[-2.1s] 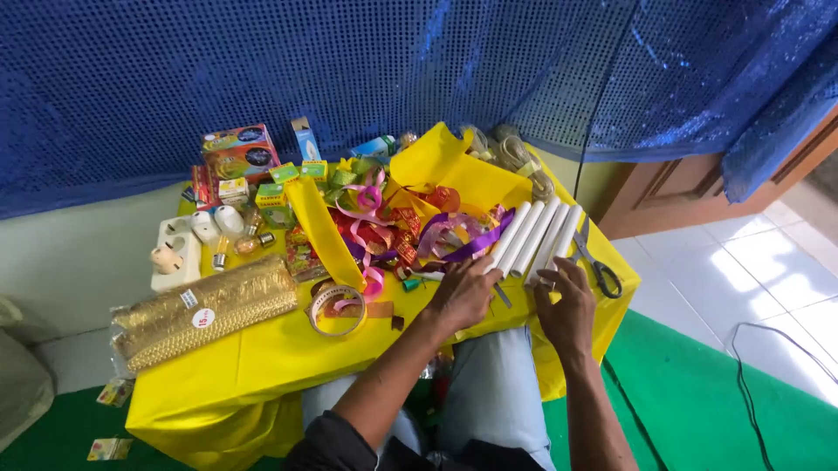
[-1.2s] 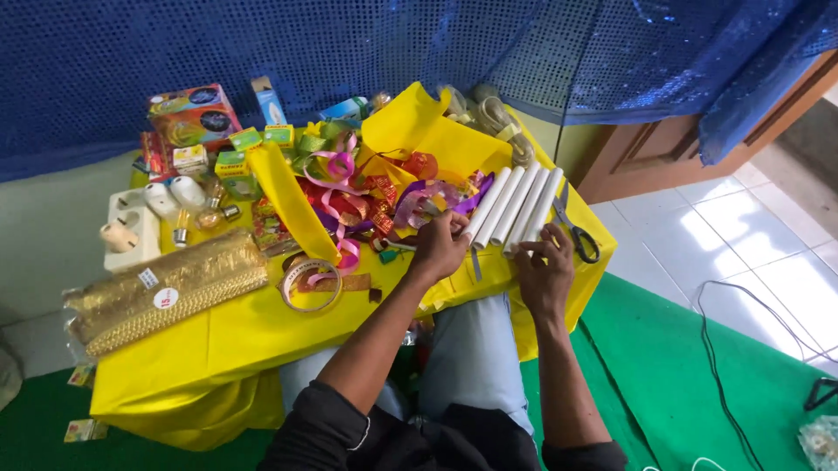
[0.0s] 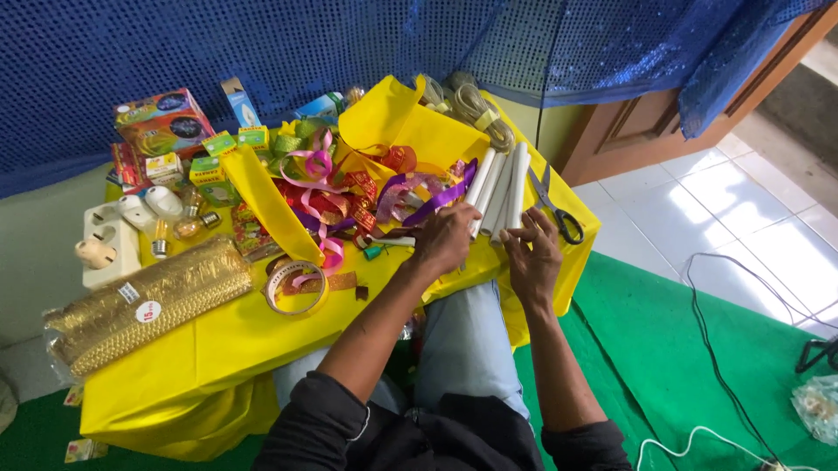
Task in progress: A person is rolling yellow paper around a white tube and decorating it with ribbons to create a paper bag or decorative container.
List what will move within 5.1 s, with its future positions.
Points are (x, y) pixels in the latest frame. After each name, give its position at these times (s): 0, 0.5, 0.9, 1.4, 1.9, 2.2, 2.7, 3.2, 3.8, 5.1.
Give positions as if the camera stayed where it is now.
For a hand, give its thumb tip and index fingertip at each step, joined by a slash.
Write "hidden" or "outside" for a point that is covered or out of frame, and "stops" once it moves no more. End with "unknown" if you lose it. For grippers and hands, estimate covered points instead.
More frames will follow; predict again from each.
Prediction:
white tube: (517, 188) (516, 186) (512, 182) (510, 185) (527, 173) (468, 161) (375, 173) (344, 237) (350, 260) (423, 186)
left hand: (469, 230)/(481, 220) (460, 227)/(484, 217) (458, 242)/(486, 230) (459, 240)/(483, 227) (484, 226)/(480, 207) (466, 224)/(476, 193) (395, 204)/(389, 183) (269, 250)/(264, 234) (295, 284)/(280, 272) (270, 268)/(265, 262)
right hand: (503, 231)/(509, 230) (505, 232)/(509, 225) (485, 234)/(487, 224) (485, 236)/(485, 223) (511, 233)/(520, 226) (457, 257)/(461, 254) (435, 240)/(443, 223) (424, 227)/(422, 211) (419, 245)/(410, 228) (468, 228)/(454, 221)

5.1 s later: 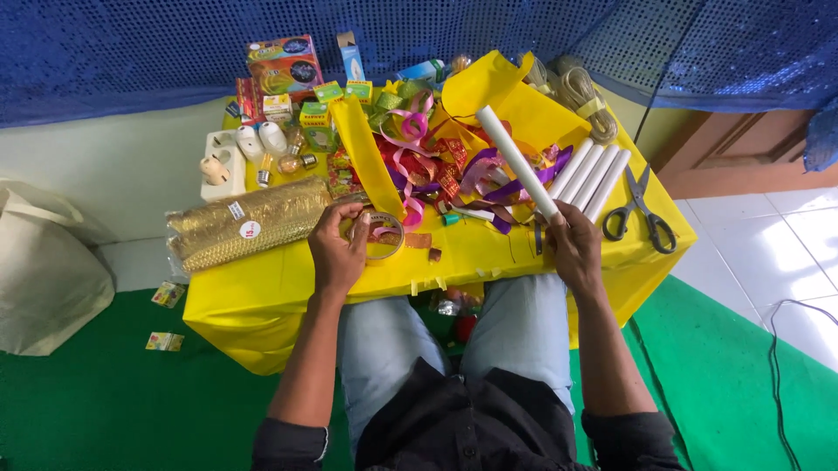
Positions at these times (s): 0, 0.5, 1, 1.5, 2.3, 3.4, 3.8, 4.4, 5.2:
white tube: (520, 165) (516, 172) (516, 173) (524, 145) (427, 143) (409, 172) (413, 171) (417, 174) (425, 184)
yellow paper sheet: (365, 157) (365, 158) (364, 113) (398, 117) (428, 122) (408, 159) (414, 160) (418, 159) (425, 171)
left hand: (364, 215)/(360, 209) (363, 164)/(338, 141) (347, 130)/(329, 112) (385, 139)/(381, 141) (409, 145)/(412, 128) (402, 164)/(392, 141) (413, 163)/(404, 147) (426, 170)/(404, 149) (429, 181)/(399, 162)
right hand: (557, 216)/(544, 206) (556, 217)/(543, 207) (557, 218)/(544, 209) (564, 200)/(549, 188) (487, 178)/(481, 161) (503, 195)/(497, 170) (506, 199)/(500, 175) (503, 205)/(505, 185) (496, 212)/(506, 196)

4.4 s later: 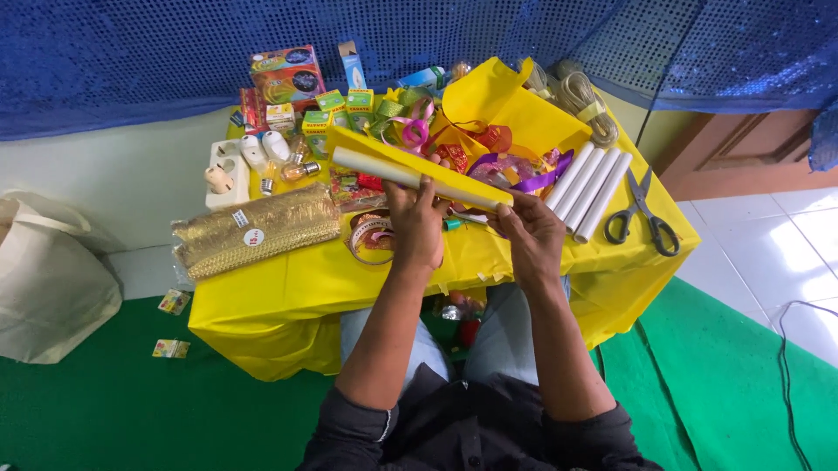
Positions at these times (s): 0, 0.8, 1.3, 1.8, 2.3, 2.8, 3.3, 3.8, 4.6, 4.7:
white tube: (416, 181) (425, 190) (438, 182) (421, 188) (422, 190) (423, 191) (424, 198) hidden hidden hidden
yellow paper sheet: (418, 166) (424, 177) (437, 166) (422, 178) (421, 180) (423, 185) (426, 193) (420, 205) stops
left hand: (426, 176)/(404, 156) (428, 188)/(399, 169) (459, 209)/(409, 159) (441, 196)/(408, 171) (434, 191)/(409, 183) (438, 189)/(412, 181) (449, 200)/(417, 187) (445, 206)/(429, 194) (456, 207)/(440, 192) (459, 209)/(442, 192)
right hand: (503, 210)/(504, 191) (497, 217)/(506, 201) (517, 209)/(519, 200) (507, 214)/(512, 201) (510, 215)/(510, 204) (516, 215)/(512, 208) (515, 218)/(515, 209) (511, 222)/(530, 196) (507, 226)/(510, 205) (503, 228)/(507, 205)

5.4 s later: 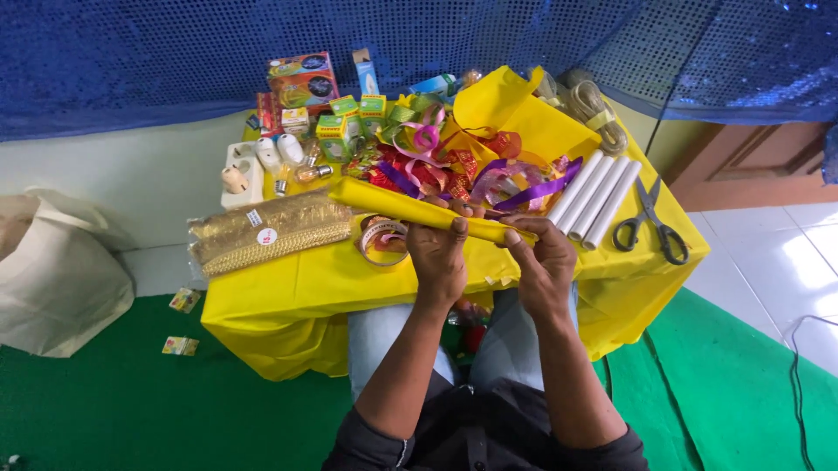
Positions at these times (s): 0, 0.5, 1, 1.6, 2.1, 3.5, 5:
yellow paper sheet: (423, 213) (420, 217) (421, 220) (393, 213) (402, 224) (409, 221) (395, 240)
left hand: (467, 217)/(450, 209) (452, 216)/(436, 210) (481, 237)/(449, 209) (451, 233)/(420, 201) (458, 235)/(431, 214) (458, 238)/(436, 208) (479, 242)/(445, 225)
right hand: (512, 233)/(509, 221) (493, 239)/(495, 224) (498, 241)/(499, 223) (507, 250)/(515, 219) (508, 245)/(523, 221) (502, 252)/(514, 230) (503, 248)/(503, 239)

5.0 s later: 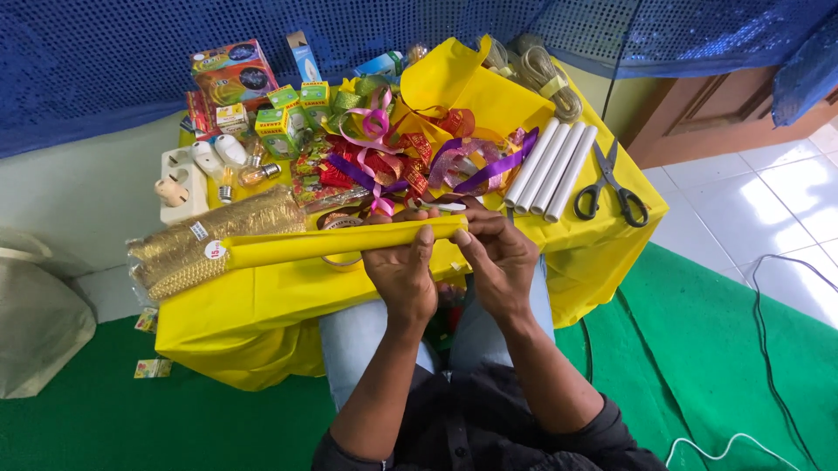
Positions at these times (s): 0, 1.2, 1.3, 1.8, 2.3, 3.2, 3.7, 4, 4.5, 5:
yellow paper sheet: (346, 241) (315, 222) (317, 221) (322, 222) (308, 232) (336, 219) (337, 222) (347, 223) (350, 231) (361, 214)
left hand: (435, 232)/(397, 219) (437, 234)/(386, 214) (437, 236)/(387, 213) (441, 240)/(396, 219) (432, 238)/(393, 229) (433, 238)/(405, 221) (330, 224)/(359, 220) (335, 238)/(369, 214) (319, 233)/(342, 209) (335, 215)/(342, 195)
right hand: (460, 235)/(459, 225) (466, 240)/(452, 235) (464, 241)/(450, 237) (478, 239)/(458, 238) (453, 248)/(442, 247) (434, 253)/(441, 228) (429, 262)/(429, 240) (428, 263)/(426, 243) (432, 265)/(428, 245) (433, 274)/(417, 262)

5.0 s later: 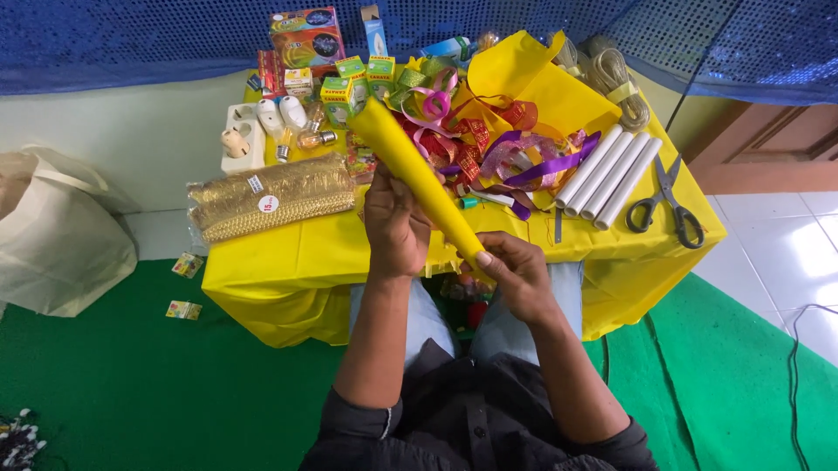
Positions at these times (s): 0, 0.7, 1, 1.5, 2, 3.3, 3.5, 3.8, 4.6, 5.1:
yellow paper sheet: (422, 186) (436, 180) (440, 201) (434, 211) (420, 221) (398, 249) (407, 252) (375, 241) (360, 240) (342, 242)
left hand: (399, 182)/(407, 164) (446, 189)/(419, 165) (432, 193)/(428, 170) (427, 195)/(410, 153) (422, 207)/(410, 185) (360, 231)/(382, 211) (367, 228)/(386, 216) (317, 221)/(334, 205) (299, 223)/(314, 210) (281, 227)/(292, 212)
right hand: (480, 257)/(466, 243) (462, 257)/(455, 230) (471, 264)/(446, 255) (465, 269)/(440, 267) (442, 276)/(435, 241) (431, 289)/(416, 252) (438, 296)/(434, 248) (551, 232)/(545, 218) (500, 258)/(497, 251) (534, 256)/(527, 249)

